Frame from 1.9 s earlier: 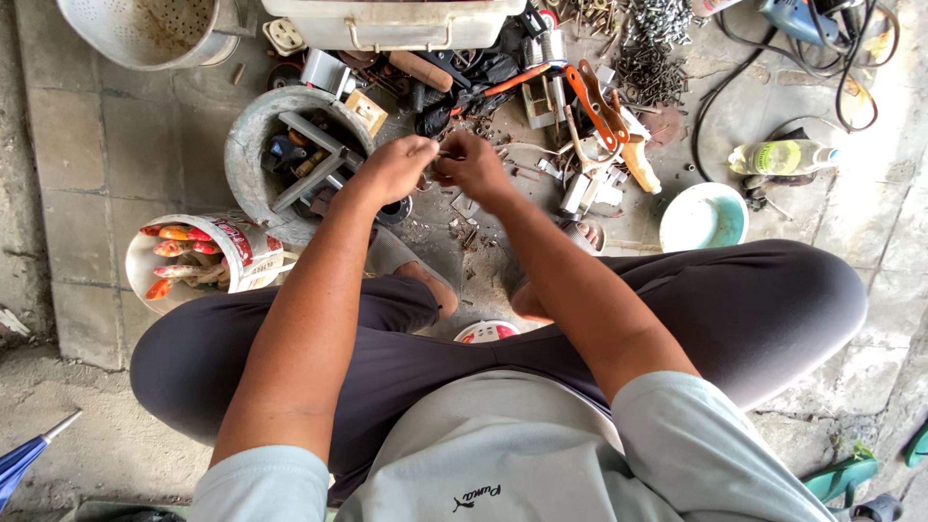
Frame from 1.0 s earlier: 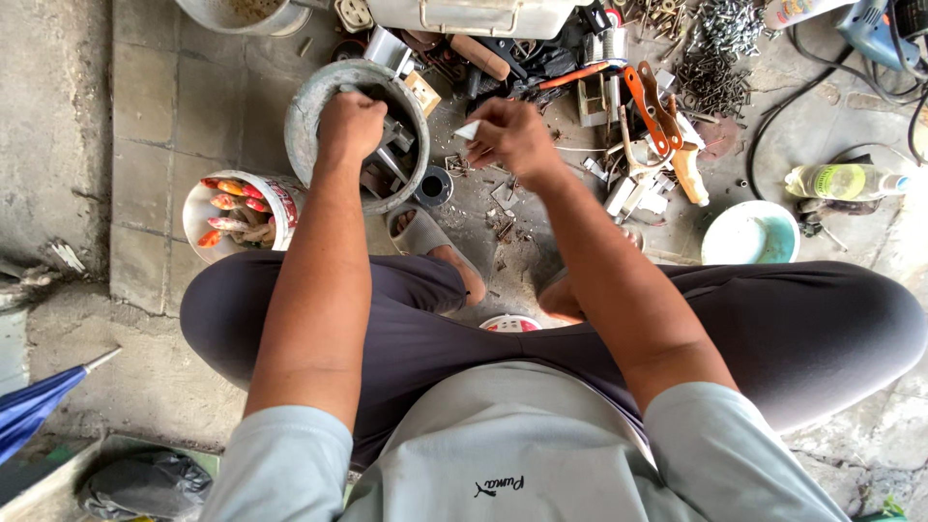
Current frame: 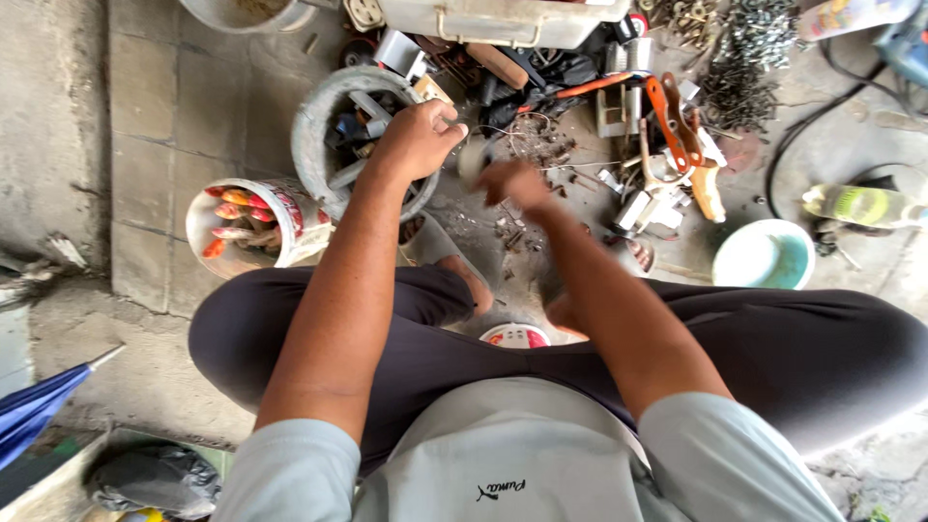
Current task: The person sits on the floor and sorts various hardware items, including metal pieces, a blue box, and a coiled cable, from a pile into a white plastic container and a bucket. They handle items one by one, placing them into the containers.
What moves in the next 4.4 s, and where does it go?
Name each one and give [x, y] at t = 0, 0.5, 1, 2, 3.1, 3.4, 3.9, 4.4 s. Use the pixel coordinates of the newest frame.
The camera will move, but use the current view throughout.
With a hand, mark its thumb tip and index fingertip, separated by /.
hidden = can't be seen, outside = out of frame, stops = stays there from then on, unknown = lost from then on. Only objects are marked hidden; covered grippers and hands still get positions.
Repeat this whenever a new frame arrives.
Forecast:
spool of white string: [476, 161] [553, 136] [479, 76] [519, 240] [271, 46] [533, 189] [351, 29] [592, 238]
left hand: [469, 130]/[449, 117] [532, 130]/[538, 90] [454, 72]/[454, 28] [500, 283]/[525, 189] [264, 145]/[248, 19] [516, 212]/[519, 130] [361, 88]/[303, 13] [538, 247]/[586, 159]
right hand: [486, 181]/[476, 183] [624, 145]/[607, 154] [543, 199]/[530, 204] [539, 259]/[545, 264] [592, 168]/[582, 173] [583, 193]/[577, 198] [553, 229]/[545, 234] [704, 112]/[687, 130]

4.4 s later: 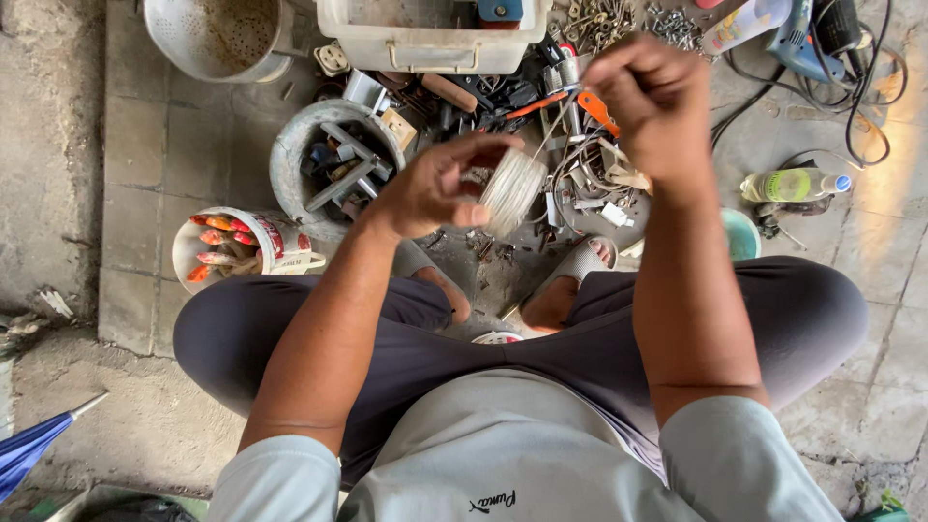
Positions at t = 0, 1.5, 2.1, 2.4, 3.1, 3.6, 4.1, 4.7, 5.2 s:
spool of white string: [510, 190] [492, 188] [461, 160] [452, 127] hidden hidden hidden hidden outside
left hand: [467, 206]/[503, 133] [491, 184]/[507, 157] [433, 132]/[468, 124] [421, 113]/[432, 107] [450, 130]/[412, 77] [448, 137]/[420, 96] [403, 127]/[375, 112] [415, 137]/[375, 79] [408, 140]/[369, 81]
right hand: [589, 81]/[578, 97] [573, 72]/[575, 115] [509, 115]/[501, 116] [438, 167]/[460, 103] [484, 218]/[482, 217] [504, 296]/[499, 305] [501, 236]/[506, 228] [480, 306]/[478, 305] [496, 237]/[496, 231]

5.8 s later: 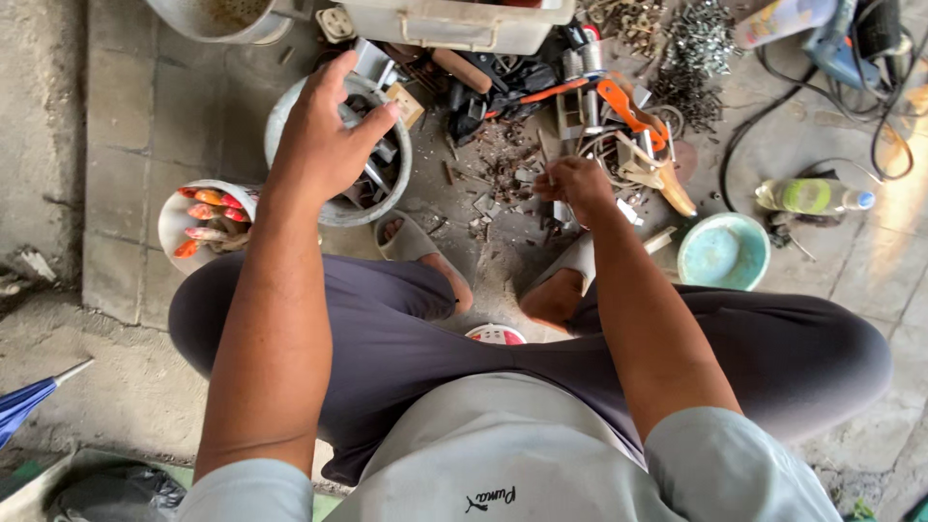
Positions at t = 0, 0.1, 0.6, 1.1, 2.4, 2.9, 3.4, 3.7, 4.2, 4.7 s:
thin wooden stick: hidden hidden [449, 179] [456, 144] hidden hidden hidden hidden hidden hidden
grey-green metal bracket plate: [571, 115] [571, 115] [571, 115] [571, 115] [571, 115] [571, 115] [473, 132] [489, 41] outside outside
pair of orange metal brackets: [631, 113] [631, 113] [631, 113] [631, 113] [631, 113] [631, 113] [631, 113] [631, 113] [631, 113] [615, 127]
left hand: [393, 116]/[349, 57] [389, 107]/[348, 60] [435, 159]/[435, 159] [429, 132]/[424, 130] [425, 123]/[368, 56] [439, 136]/[393, 65] [468, 144]/[455, 139] [444, 104]/[423, 86] [445, 112]/[394, 64] [451, 123]/[399, 72]
right hand: [551, 169]/[545, 175] [519, 178]/[515, 185] [464, 191]/[454, 187] [488, 156]/[474, 164] [634, 114]/[635, 121] [595, 134]/[595, 136] [501, 132]/[487, 146] [507, 63]/[500, 72] [619, 2]/[622, 8] [616, 143]/[637, 128]

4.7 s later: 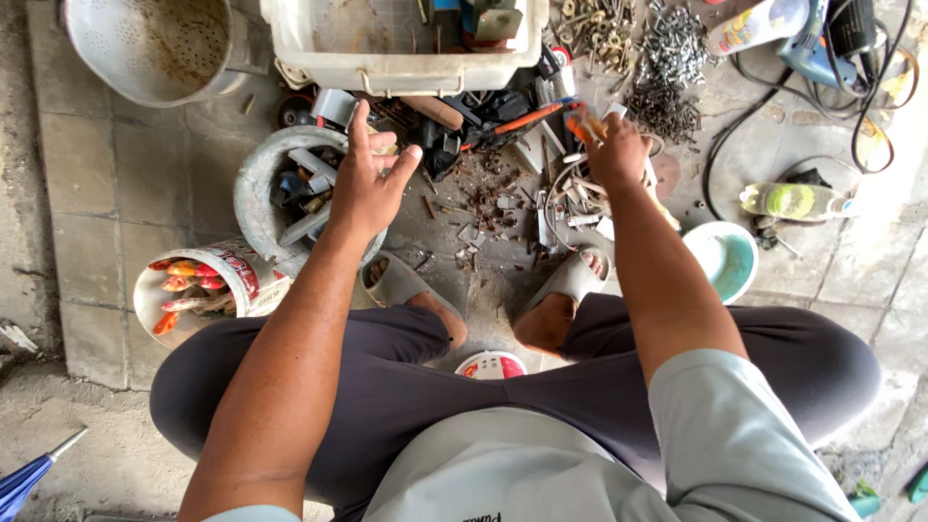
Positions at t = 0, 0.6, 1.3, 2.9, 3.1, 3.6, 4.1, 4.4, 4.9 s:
pair of orange metal brackets: [586, 128] [516, 138] [438, 181] [387, 151] [393, 162] [374, 43] [379, 31] stops
left hand: [415, 148]/[357, 100] [468, 189]/[431, 128] [432, 193]/[404, 119] [379, 117]/[344, 80] [315, 90]/[230, 44] [337, 117]/[243, 66] [346, 121]/[248, 62] [356, 122]/[262, 65] [362, 126]/[272, 65]
right hand: [588, 142]/[608, 126] [549, 117]/[533, 74] [486, 143]/[472, 130] [433, 184]/[428, 163] [425, 191]/[432, 190] [436, 41]/[430, 47] unknown

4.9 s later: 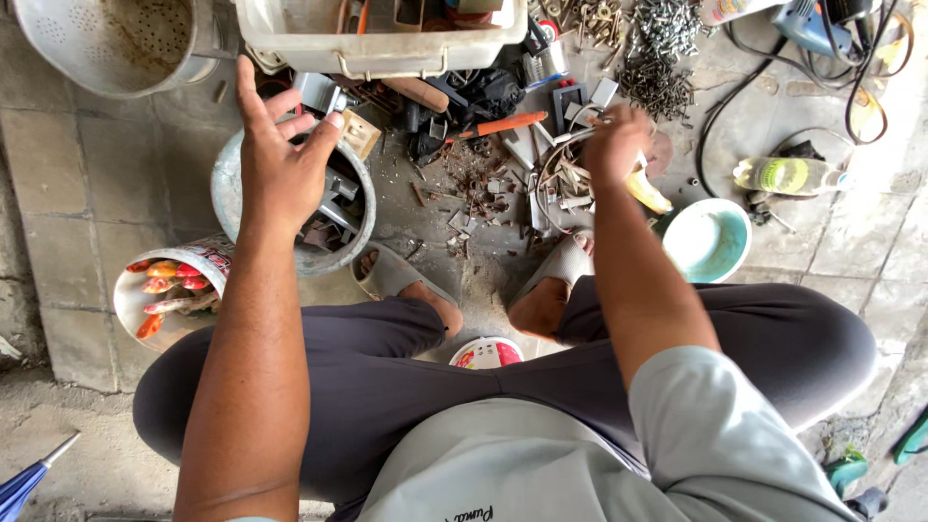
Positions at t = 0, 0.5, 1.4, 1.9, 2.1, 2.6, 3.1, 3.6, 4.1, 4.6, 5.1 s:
beige band ring: [602, 155] [600, 145] [392, 13] hidden hidden hidden hidden hidden hidden hidden hidden
ribbed aluminium box: hidden hidden hidden hidden hidden [566, 122] [320, 172] [272, 151] stops
square silver metal piece: hidden hidden [512, 151] [512, 151] [512, 151] [512, 151] [512, 151] [521, 143] [537, 150] [447, 158] [277, 159]
left hand: [336, 124]/[236, 62] [342, 117]/[242, 55] [348, 121]/[247, 56] [364, 128]/[270, 60] [371, 126]/[280, 57] [318, 99]/[223, 41] [314, 149]/[266, 118] [350, 166]/[307, 131] [380, 172]/[339, 125] [426, 189]/[393, 139] [270, 160]/[258, 152]
right hand: [601, 130]/[597, 117] [594, 147]/[592, 138] outside [609, 138]/[613, 131] [591, 172]/[621, 128] [570, 127]/[584, 120] [345, 203]/[339, 176] [511, 184]/[511, 161] [533, 161]/[546, 151] [457, 170]/[449, 165] [534, 164]/[530, 159]

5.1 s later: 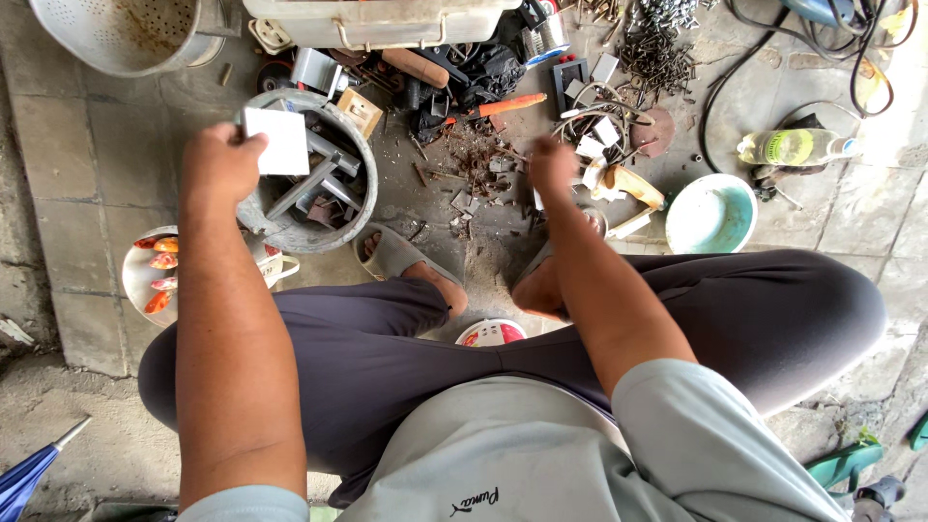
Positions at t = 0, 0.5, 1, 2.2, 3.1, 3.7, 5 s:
square silver metal piece: [276, 141] [244, 189] stops
small aluminium offcut: [590, 146] [584, 139] [393, 135] hidden hidden hidden hidden
coiled grey cable: [594, 133] [594, 133] [594, 133] [559, 110] [566, 92] [466, 136] [462, 173]
left hand: [267, 141]/[256, 134] [332, 120]/[257, 66] [402, 170]/[389, 105] [394, 142]/[349, 62] [393, 88]/[417, 104] [448, 154]/[484, 96] [384, 161]/[430, 181]
right hand: [532, 147]/[529, 143] [577, 138]/[584, 140] [402, 146]/[403, 116] [512, 137]/[519, 145] [697, 79]/[671, 91] [474, 144]/[490, 46] [529, 120]/[522, 138]

